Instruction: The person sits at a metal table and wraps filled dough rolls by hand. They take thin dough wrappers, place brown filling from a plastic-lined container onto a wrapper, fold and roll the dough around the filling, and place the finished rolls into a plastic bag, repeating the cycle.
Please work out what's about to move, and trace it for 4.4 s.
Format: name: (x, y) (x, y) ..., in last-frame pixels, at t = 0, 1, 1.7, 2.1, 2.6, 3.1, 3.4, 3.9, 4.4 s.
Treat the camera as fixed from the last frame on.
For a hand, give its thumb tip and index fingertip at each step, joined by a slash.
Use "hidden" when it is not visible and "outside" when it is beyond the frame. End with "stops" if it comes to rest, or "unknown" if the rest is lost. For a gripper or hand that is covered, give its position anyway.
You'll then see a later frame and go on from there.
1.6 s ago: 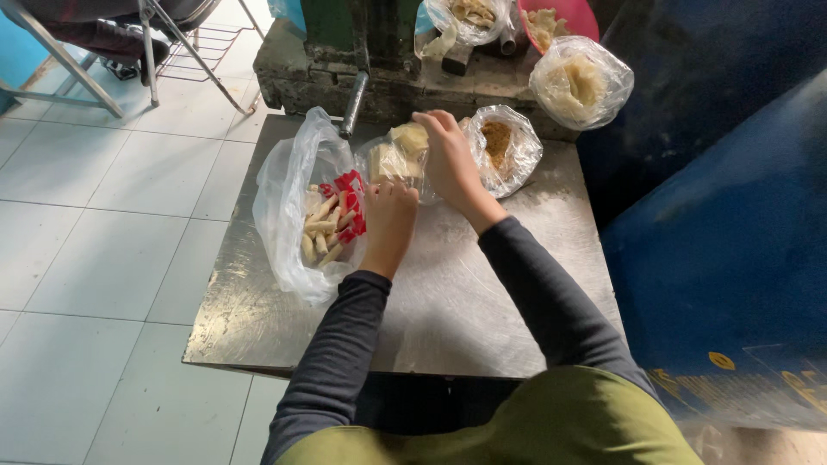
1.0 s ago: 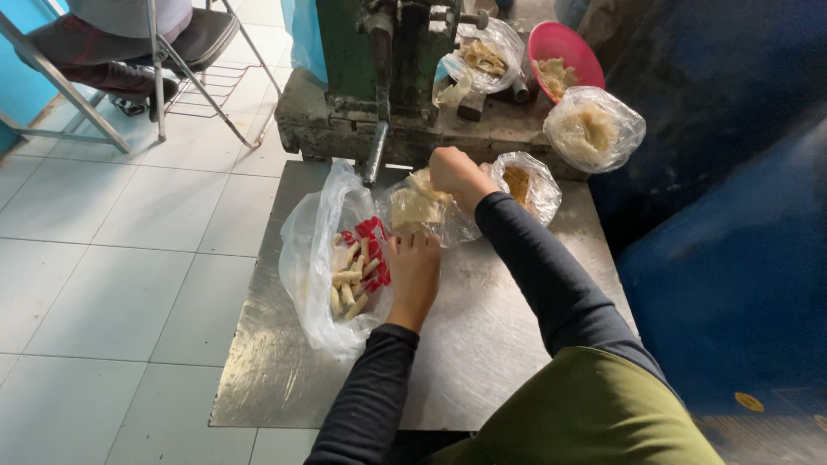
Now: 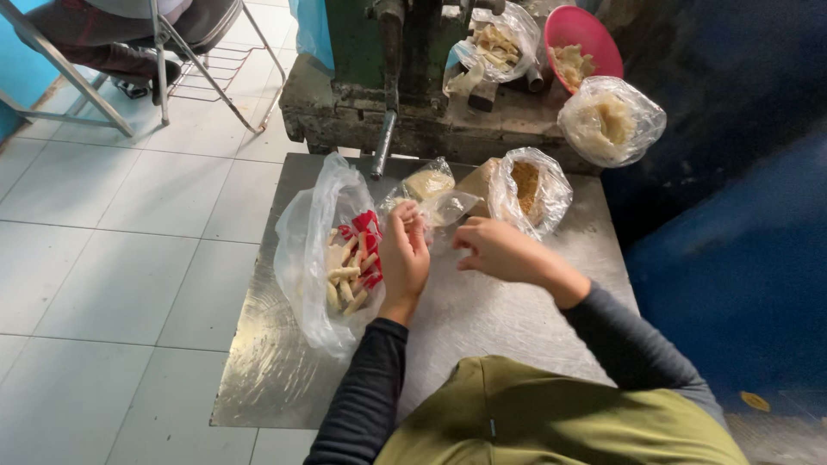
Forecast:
clear plastic bag of dough wrappers: (429, 213) (450, 235) (466, 242) (468, 245) (468, 246) (470, 244) (470, 245) (418, 231) (382, 239)
stack of pale dough wrappers: hidden hidden hidden hidden hidden hidden hidden (439, 265) (545, 249)
left hand: (419, 220)/(414, 207) (435, 220)/(424, 223) (452, 244)/(446, 241) (454, 244)/(446, 241) (454, 244)/(448, 243) (455, 244)/(449, 243) (454, 244)/(449, 242) (383, 206)/(379, 204) (391, 227)/(386, 228)
right hand: (460, 269)/(459, 250) (511, 266)/(513, 258) (447, 238)/(445, 229) (438, 239)/(442, 231) (439, 241)/(442, 239) (447, 240)/(453, 236) (452, 238)/(452, 230) (460, 295)/(462, 285) (560, 244)/(564, 227)

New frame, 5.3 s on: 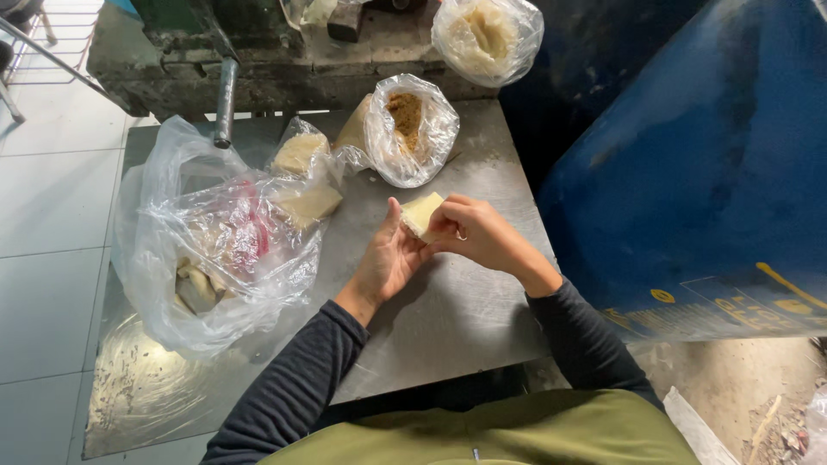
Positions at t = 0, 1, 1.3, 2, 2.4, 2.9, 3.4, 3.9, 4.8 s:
thin square dough wrapper: hidden hidden hidden (427, 211) (423, 215) (471, 166) (471, 170) (478, 174) (478, 174)
left hand: (388, 200)/(435, 204) (396, 212)/(438, 207) (397, 210)/(434, 204) (407, 219)/(421, 213) (408, 220)/(417, 212) (407, 222)/(417, 215) (409, 221)/(418, 212) (371, 206)/(423, 203) (417, 227)/(417, 215)
right hand: (433, 246)/(435, 229) (425, 224)/(429, 215) (436, 219)/(432, 216) (435, 209)/(430, 207) (433, 220)/(429, 217) (482, 175)/(476, 172) (480, 183)/(470, 179) (434, 234)/(438, 208) (427, 228)/(426, 223)

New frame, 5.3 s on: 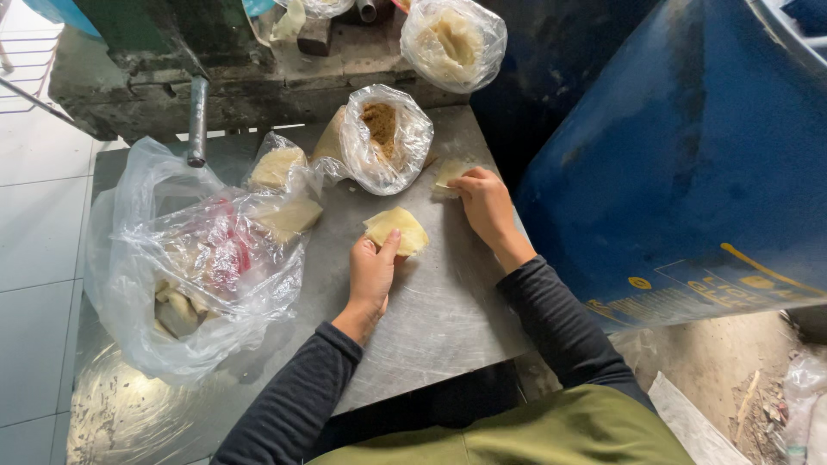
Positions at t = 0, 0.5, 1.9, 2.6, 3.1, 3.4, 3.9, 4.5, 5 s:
thin square dough wrapper: (448, 181) (448, 179) (480, 158) (450, 183) (450, 184) (460, 181) stops
left hand: (396, 231)/(401, 224) (398, 229)/(403, 224) (396, 226)/(401, 220) (396, 228)/(402, 222) (397, 227)/(403, 220) (357, 219)/(402, 211) (411, 231)/(417, 221) (410, 235)/(414, 226) (410, 238)/(417, 223)
right hand: (459, 185)/(452, 180) (461, 192)/(450, 189) (489, 154)/(481, 150) (464, 199)/(458, 196) (460, 191)/(461, 195) (427, 225)/(431, 199) (419, 225)/(414, 226) (420, 225)/(414, 226) (414, 234)/(414, 232)

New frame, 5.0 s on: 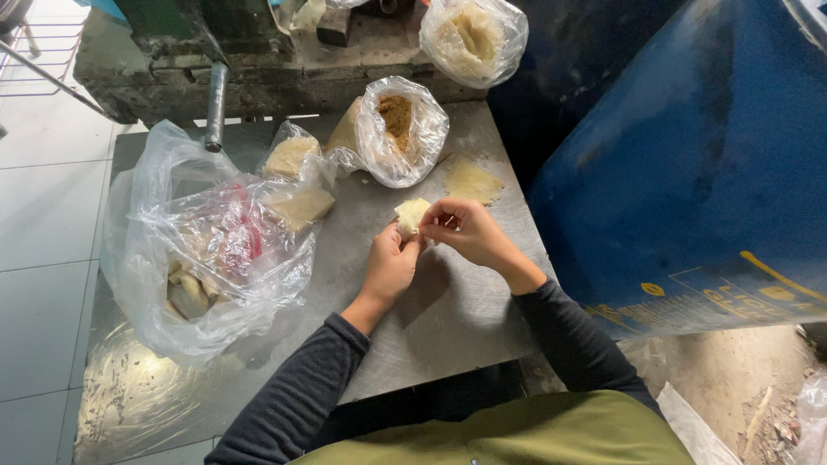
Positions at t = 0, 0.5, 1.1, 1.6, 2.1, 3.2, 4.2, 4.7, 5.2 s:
thin square dough wrapper: hidden (432, 209) (455, 181) (465, 182) (464, 181) (474, 181) hidden hidden hidden
left hand: (420, 234)/(427, 220) (419, 227)/(428, 215) (402, 220)/(411, 218) (403, 222)/(412, 221) (405, 223)/(414, 224) (388, 215)/(424, 214) (413, 228)/(418, 226) (415, 228)/(419, 227) (382, 212)/(425, 215)
right hand: (425, 230)/(425, 228) (437, 202)/(435, 201) (475, 174)/(466, 174) (479, 192)/(471, 189) (471, 196)/(472, 194) (425, 232)/(426, 225) (480, 192)/(474, 188) (480, 198)/(472, 196) (426, 242)/(429, 228)

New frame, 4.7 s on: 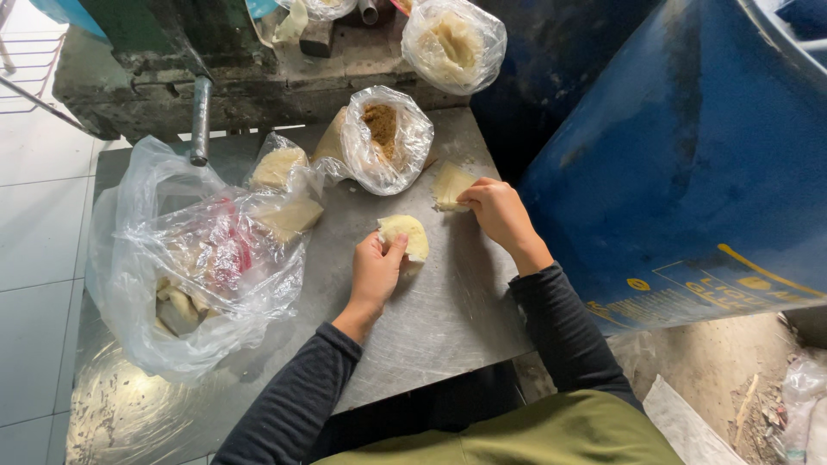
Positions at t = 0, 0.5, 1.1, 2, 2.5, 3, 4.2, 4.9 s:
thin square dough wrapper: hidden hidden (422, 217) (454, 189) (455, 188) (462, 183) (462, 183) hidden
thin square dough wrapper: hidden hidden hidden hidden hidden hidden (431, 213) (456, 190)
left hand: (405, 234)/(409, 232) (371, 219)/(414, 220) (410, 232)/(410, 219) (407, 234)/(410, 224) (407, 229)/(415, 225) (376, 219)/(418, 216) (406, 227)/(408, 215) (399, 225)/(400, 216)
right hand: (467, 202)/(460, 200) (416, 247)/(418, 233) (435, 207)/(425, 206) (473, 205)/(465, 203) (467, 213)/(464, 207) (416, 239)/(417, 231) (443, 200)/(432, 199) (474, 208)/(468, 203)

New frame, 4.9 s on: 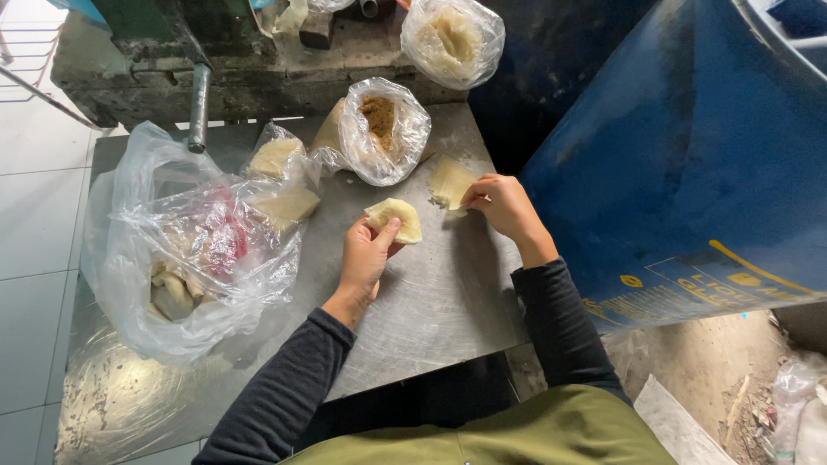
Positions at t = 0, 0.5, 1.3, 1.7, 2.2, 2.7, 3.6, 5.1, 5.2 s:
thin square dough wrapper: (454, 186) (486, 167) (454, 187) (459, 182) stops
thin square dough wrapper: hidden hidden hidden hidden hidden hidden hidden (498, 161) (478, 180)
left hand: (395, 220)/(397, 211) (397, 221)/(400, 213) (397, 221)/(400, 213) (381, 212)/(411, 210) (412, 225)/(418, 211) (410, 222)/(416, 208) (409, 228)/(411, 215) (386, 218)/(391, 212) (386, 219)/(393, 211)
right hand: (471, 205)/(465, 200) (486, 172)/(486, 167) (472, 210)/(469, 202) (413, 237)/(418, 217) (420, 221)/(416, 223) (422, 214)/(416, 213) (416, 224)/(412, 218) (490, 168)/(486, 161) (480, 188)/(475, 180)

